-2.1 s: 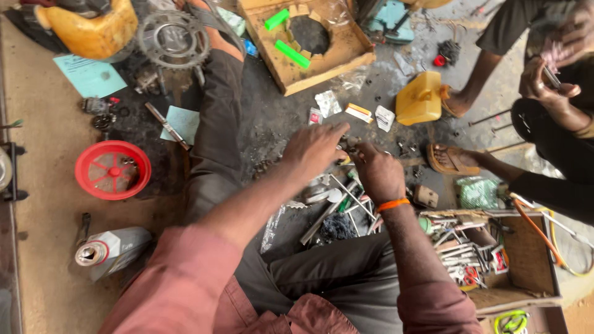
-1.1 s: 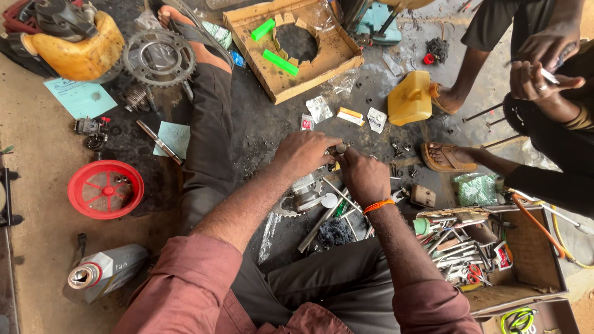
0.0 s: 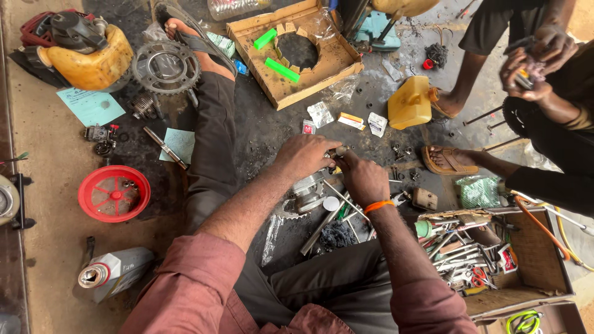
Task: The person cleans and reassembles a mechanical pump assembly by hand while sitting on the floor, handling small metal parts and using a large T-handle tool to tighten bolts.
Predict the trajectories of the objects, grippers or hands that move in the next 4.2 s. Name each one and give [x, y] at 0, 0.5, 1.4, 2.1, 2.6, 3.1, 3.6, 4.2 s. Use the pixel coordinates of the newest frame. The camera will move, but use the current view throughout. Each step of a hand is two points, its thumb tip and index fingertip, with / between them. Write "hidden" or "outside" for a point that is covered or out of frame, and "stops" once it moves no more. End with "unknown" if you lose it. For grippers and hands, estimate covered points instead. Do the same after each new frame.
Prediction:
left hand: [333, 166]/[339, 144] [314, 140]/[315, 132] [306, 228]/[322, 236] [263, 228]/[290, 239] [266, 231]/[286, 248] [275, 232]/[285, 253] [332, 175]/[322, 158] [332, 174]/[319, 163]
right hand: [337, 162]/[345, 159] [365, 205]/[390, 189] [315, 247]/[319, 230] [356, 170]/[347, 160] [347, 148]/[346, 142] [344, 150]/[344, 149] [339, 153]/[344, 148] [337, 148]/[346, 149]

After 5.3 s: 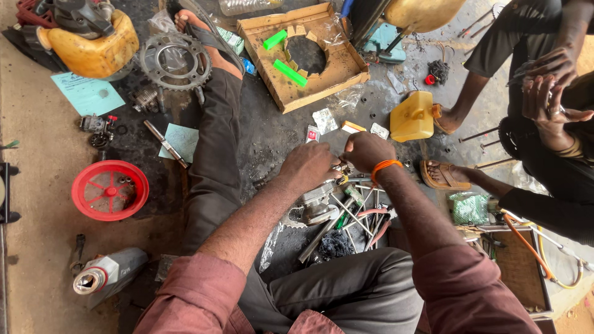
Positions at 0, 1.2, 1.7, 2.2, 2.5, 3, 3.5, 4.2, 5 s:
metal pump assembly with orange label: [316, 193] [318, 194] [302, 185] [302, 185] [302, 185] [307, 185] [308, 178] [295, 183] [286, 161]
left hand: [337, 181]/[328, 167] [337, 180]/[322, 166] [221, 191]/[228, 177] [280, 255]/[284, 240] [255, 237]/[264, 232] [248, 185]/[249, 181] [270, 176]/[274, 171] [263, 181]/[266, 177] unknown
right hand: [341, 155]/[349, 154] [343, 154]/[351, 151] [376, 208]/[386, 202] [287, 277]/[289, 260] [289, 240]/[287, 233] [279, 212]/[281, 203] [282, 218]/[276, 202] [414, 299]/[438, 291] [386, 287]/[391, 282]

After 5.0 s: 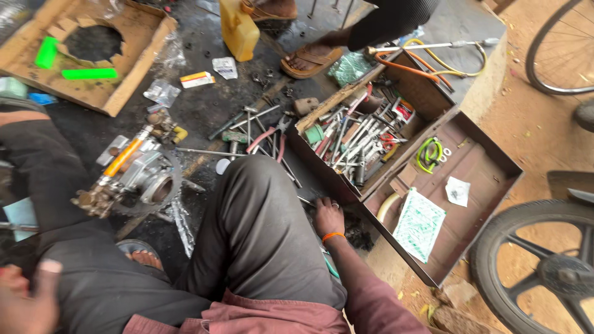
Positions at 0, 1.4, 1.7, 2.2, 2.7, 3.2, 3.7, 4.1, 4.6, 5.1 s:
metal pump assembly with orange label: [132, 167] [91, 211] [99, 225] [86, 236] [43, 276] stops
large steel T-handle socket wrench: [306, 201] [161, 130] [114, 166] [87, 170] [77, 197] [78, 199] [69, 193] [63, 192] [38, 195] [54, 206]
right hand: [313, 208]/[317, 200] [129, 223]/[121, 211] [77, 243]/[71, 234] [65, 250]/[57, 240] [87, 241]/[78, 231] [97, 239]/[93, 227] [89, 236]/[79, 232] [110, 230]/[99, 229] [104, 239]/[77, 230] [94, 245]/[71, 236]

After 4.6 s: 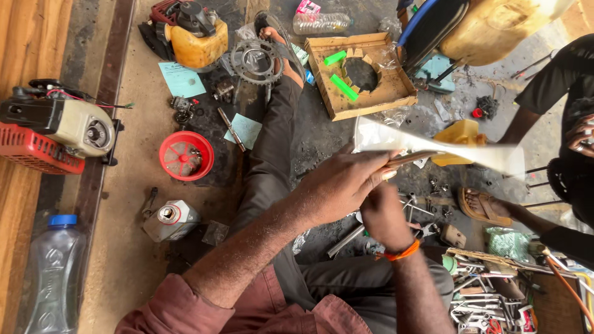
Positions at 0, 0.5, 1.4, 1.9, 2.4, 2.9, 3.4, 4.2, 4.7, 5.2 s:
large steel T-handle socket wrench: [413, 157] [419, 170] [440, 176] [432, 141] [418, 142] [418, 139] [411, 123] [423, 147] [382, 151] [412, 134]
left hand: [393, 176]/[401, 151] [399, 187]/[401, 173] [378, 196]/[387, 155] [340, 172]/[343, 165] [339, 170]/[340, 160] [416, 158]/[408, 126] [429, 149]/[411, 110] [445, 105]/[446, 117] [341, 200]/[323, 156] [349, 202]/[332, 173]
right hand: [359, 194]/[355, 176] [363, 195]/[360, 179] [368, 190]/[367, 179] [362, 158]/[362, 150] [355, 160]/[352, 149] [362, 172]/[365, 147] [371, 151]/[376, 146] [388, 158]/[405, 126] [470, 98]/[469, 61] [452, 113]/[449, 70]

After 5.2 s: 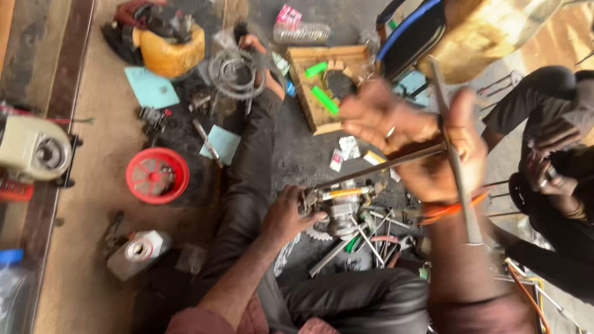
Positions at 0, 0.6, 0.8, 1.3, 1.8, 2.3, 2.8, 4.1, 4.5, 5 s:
large steel T-handle socket wrench: [394, 163] [392, 178] [382, 172] [385, 170] [368, 166] [375, 172] [365, 174] [378, 151] [404, 195] [391, 190]
left hand: [324, 215]/[306, 186] [326, 207]/[306, 182] [326, 200]/[307, 186] [330, 196]/[310, 185] [328, 198]/[307, 186] [330, 197]/[307, 185] [331, 202]/[307, 190] [329, 206]/[307, 187] [332, 211]/[310, 185] [334, 224]/[312, 180]
right hand: [434, 146]/[429, 102] [419, 200]/[401, 149] [410, 200]/[399, 157] [390, 159]/[387, 130] [430, 220]/[395, 145] [381, 206]/[417, 152] [391, 190]/[391, 130] [471, 122]/[427, 127] [541, 182]/[485, 198] [501, 165]/[455, 178]

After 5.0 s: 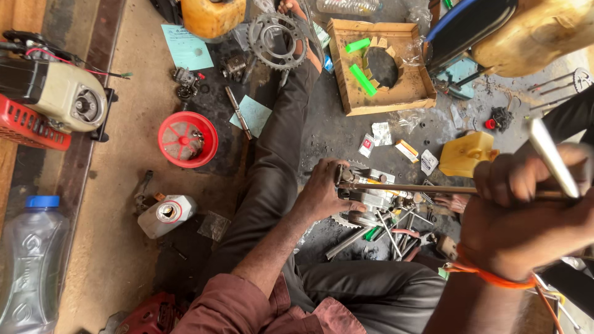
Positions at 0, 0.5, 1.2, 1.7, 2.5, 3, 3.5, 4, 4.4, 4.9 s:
large steel T-handle socket wrench: [450, 189] [440, 198] [452, 201] [443, 203] [449, 200] [444, 224] [427, 216] [423, 210] [435, 218] [441, 224]
left hand: [364, 213]/[347, 166] [368, 213]/[348, 166] [366, 213]/[348, 161] [367, 211]/[349, 165] [374, 206]/[347, 160] [371, 209]/[347, 162] [373, 213]/[349, 161] [370, 210]/[351, 167] stops
right hand: outside/[531, 187] [478, 239]/[465, 207] [531, 186]/[516, 148] [504, 165]/[492, 185] [492, 177]/[518, 141] [462, 246]/[489, 200] [456, 265]/[435, 193] [456, 231]/[489, 183] [487, 235]/[445, 201] [447, 268]/[469, 224]

